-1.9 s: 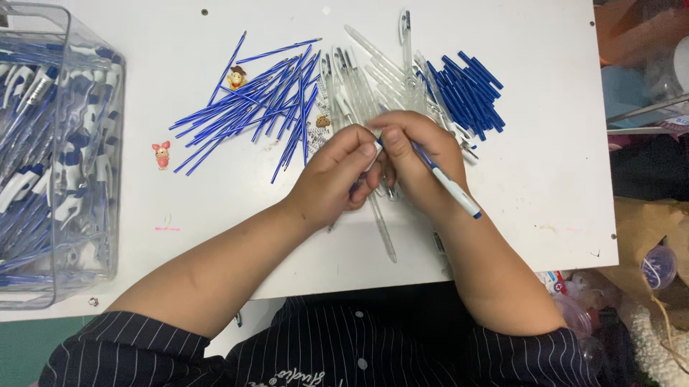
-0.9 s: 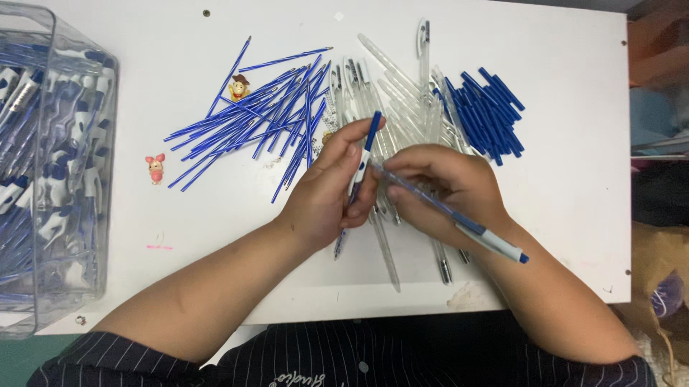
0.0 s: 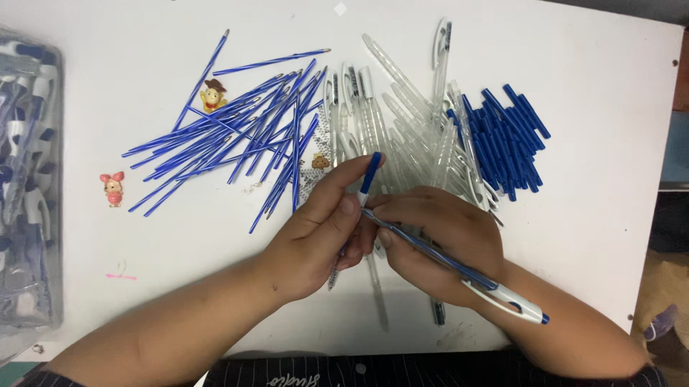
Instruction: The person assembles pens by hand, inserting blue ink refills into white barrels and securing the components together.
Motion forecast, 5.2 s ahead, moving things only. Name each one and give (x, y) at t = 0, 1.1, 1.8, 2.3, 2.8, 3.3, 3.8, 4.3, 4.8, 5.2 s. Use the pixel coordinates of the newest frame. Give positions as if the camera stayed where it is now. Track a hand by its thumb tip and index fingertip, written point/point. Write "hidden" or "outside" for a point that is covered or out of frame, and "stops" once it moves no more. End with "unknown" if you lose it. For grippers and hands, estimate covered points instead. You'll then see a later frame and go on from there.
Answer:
blue and white click pen: (454, 266) (613, 178) (485, 296) (634, 263) (531, 235) (512, 292) (416, 304) (384, 278) (477, 230) (575, 150)
clear pen barrel with white clip: (349, 236) (349, 273) (389, 231) (574, 198) (456, 185) (418, 147) stops
blue pen plunger: (370, 172) (526, 139) hidden hidden hidden hidden hidden hidden hidden hidden
blue ink refill: (347, 242) (351, 290) (386, 236) (402, 250) (402, 227) (404, 252) (301, 166) hidden hidden hidden
left hand: (351, 204)/(370, 160) (374, 228)/(391, 236) (337, 188)/(344, 194) (387, 247)/(395, 261) (379, 245)/(380, 249) (385, 262)/(390, 255) (305, 164)/(297, 186) (289, 160)/(292, 146) (310, 168)/(313, 161) (323, 180)/(328, 180)
right hand: (386, 230)/(374, 214) (523, 123)/(543, 147) (413, 261)/(415, 255) (598, 223)/(557, 199) (447, 186)/(463, 197) (427, 233)/(429, 231) (377, 233)/(361, 241) (345, 235)/(362, 234) (441, 171)/(445, 175) (575, 82)/(562, 109)

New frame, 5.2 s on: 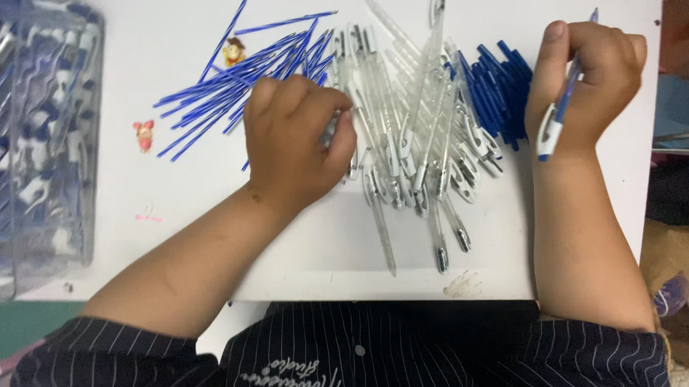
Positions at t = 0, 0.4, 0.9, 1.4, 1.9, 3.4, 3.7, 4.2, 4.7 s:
blue and white click pen: (566, 91) (552, 78) (553, 71) (562, 84) (610, 122) (500, 229) (505, 226) (497, 229) (510, 217)
clear pen barrel with white clip: hidden hidden (1, 157) (362, 154) (402, 152) (414, 168) (407, 167) stops
blue pen plunger: hidden hidden hidden hidden (421, 106) (445, 113) (440, 118) (434, 114) (434, 109)
left hand: (340, 113)/(344, 112) (238, 96)/(233, 77) (18, 162)/outside (345, 175)/(361, 170) (398, 162)/(427, 143) (412, 179)/(421, 176) (402, 171)/(429, 165) (405, 170)/(428, 163) (405, 167)/(425, 169)
right hand: (561, 26)/(553, 55) (557, 18)/(549, 40) (565, 13)/(561, 35) (576, 22)/(562, 31) (622, 51)/(576, 27) (438, 181)/(439, 169) (437, 184)/(439, 169) (428, 184)/(434, 167) (437, 172)/(436, 157)

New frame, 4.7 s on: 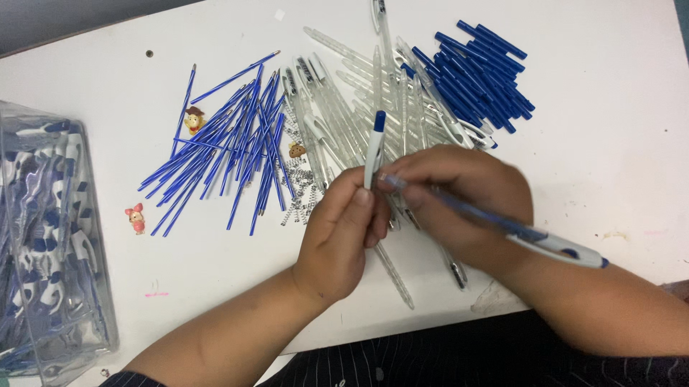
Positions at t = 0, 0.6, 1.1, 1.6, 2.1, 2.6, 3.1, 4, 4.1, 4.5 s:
blue and white click pen: (495, 220) (490, 223) (528, 206) (579, 162) (520, 200) (542, 164) (563, 149) (502, 205) (502, 208) (538, 169)
clear pen barrel with white clip: (368, 185) (379, 185) (399, 202) (379, 186) (371, 183) (400, 209) (364, 214) (358, 215) (358, 217) (383, 235)
blue pen plunger: (380, 120) (400, 122) (438, 151) (412, 110) (396, 104) (436, 120) (410, 120) (402, 114) (401, 114) (438, 152)
blue ink refill: hidden hidden hidden hidden hidden (396, 220) (360, 220) (355, 220) (355, 221) (380, 239)
left hand: (365, 191)/(393, 185) (374, 193)/(402, 180) (391, 209)/(417, 196) (375, 193)/(406, 176) (369, 187)/(398, 177) (396, 228)/(410, 156) (374, 239)/(393, 139) (375, 242)/(384, 133) (375, 245)/(382, 132) (389, 268)/(423, 155)
right hand: (401, 187)/(394, 172) (416, 179)/(416, 155) (446, 150)/(415, 144) (577, 109)/(470, 82) (419, 172)/(419, 146) (452, 137)/(442, 123) (471, 122)/(457, 103) (407, 180)/(400, 156) (409, 178)/(400, 155) (460, 116)/(464, 95)

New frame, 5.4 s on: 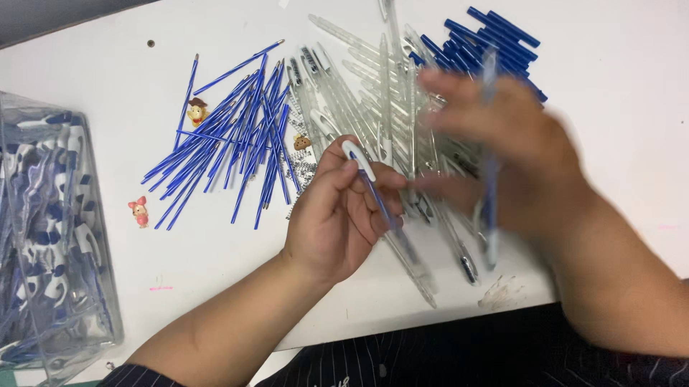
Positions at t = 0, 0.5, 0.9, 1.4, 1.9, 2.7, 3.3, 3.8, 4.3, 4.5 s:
blue and white click pen: (490, 161) (492, 211) (620, 146) (657, 118) (514, 197) (422, 207) (379, 239) (475, 135) (532, 163) (573, 201)
clear pen barrel with white clip: (385, 213) (430, 190) (555, 113) (587, 106) (394, 126) (394, 126) (394, 126) (394, 126) (394, 126) hidden
blue ink refill: (379, 201) (393, 175) (372, 160) (356, 171) (362, 154) (256, 112) hidden hidden hidden hidden
left hand: (354, 165)/(356, 150) (361, 170)/(356, 160) (351, 161)/(361, 159) (335, 150)/(346, 164) (326, 150)/(343, 157) (251, 117)/(238, 107) (250, 101)/(241, 97) (52, 252)/(48, 236) unknown
right hand: (418, 179)/(429, 115) (424, 207)/(420, 192) (583, 118)/(554, 94) (595, 104)/(554, 75) (443, 204)/(431, 133) (378, 178)/(387, 168) (341, 224)/(359, 205) (441, 103)/(458, 97) (484, 109)/(489, 112) (516, 188)/(475, 75)

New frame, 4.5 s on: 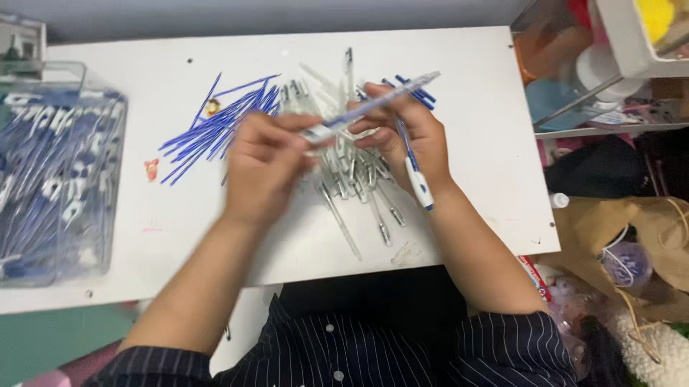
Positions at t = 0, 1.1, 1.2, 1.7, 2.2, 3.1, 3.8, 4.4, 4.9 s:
blue and white click pen: (407, 148) (374, 168) (380, 163) (395, 136) (385, 167) (395, 146) (418, 130) (379, 172) (378, 146)
clear pen barrel with white clip: (368, 106) (277, 161) (278, 156) (307, 168) (315, 161) (318, 167) (301, 181) (303, 181) (307, 185)
blue ink refill: (371, 105) (275, 169) (276, 164) (308, 180) (318, 174) (320, 181) (303, 192) (305, 193) (308, 198)
left hand: (306, 139)/(289, 139) (321, 161)/(320, 143) (320, 163)/(324, 136) (309, 151)/(332, 145) (307, 149)/(324, 135) (315, 157)/(325, 140) (304, 162)/(329, 126) (304, 157)/(325, 123) (312, 163)/(332, 125)
right hand: (374, 130)/(367, 89) (322, 159)/(324, 135) (325, 153)/(325, 141) (351, 122)/(344, 111) (333, 155)/(333, 142) (348, 132)/(339, 131) (389, 104)/(358, 102) (330, 160)/(324, 146) (347, 120)/(338, 109)

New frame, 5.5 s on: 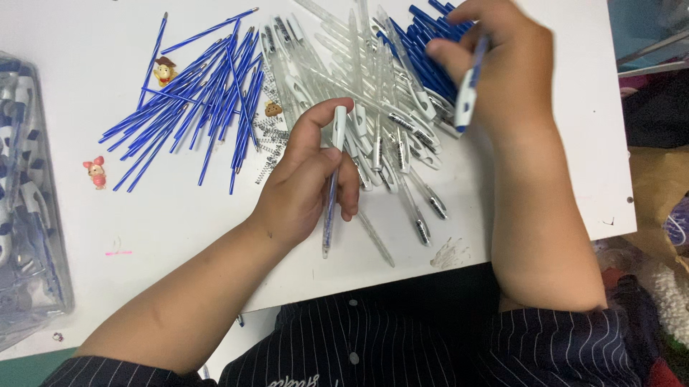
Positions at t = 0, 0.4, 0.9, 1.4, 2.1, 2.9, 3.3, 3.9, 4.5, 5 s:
blue and white click pen: (474, 73) (449, 101) (522, 116) (480, 130) (398, 159) (435, 105) (455, 162) (480, 142) (453, 165) (465, 159)
clear pen barrel with white clip: (333, 183) (327, 143) (478, 93) (443, 93) (364, 120) (310, 149) stops
blue ink refill: (332, 191) (331, 147) (235, 152) stops
blue and white click pen: hidden hidden hidden hidden hidden hidden (355, 58) (363, 137) (350, 136) (353, 130)
left hand: (335, 154)/(353, 106) (296, 111)/(301, 102) (322, 134)/(329, 144) (359, 151)/(371, 132) (211, 72)/(216, 68) outside (294, 156)/(322, 150) (358, 161)/(370, 162) (343, 147)/(370, 147) (346, 145)/(373, 141)
right hand: (432, 46)/(452, 21) (385, 99)/(402, 41) (487, 97)/(461, 83) (428, 91)/(420, 92) (424, 137)/(369, 132) (448, 84)/(405, 62) (427, 113)/(425, 62) (464, 105)/(394, 73) (372, 150)/(373, 129) (373, 137)/(376, 125)

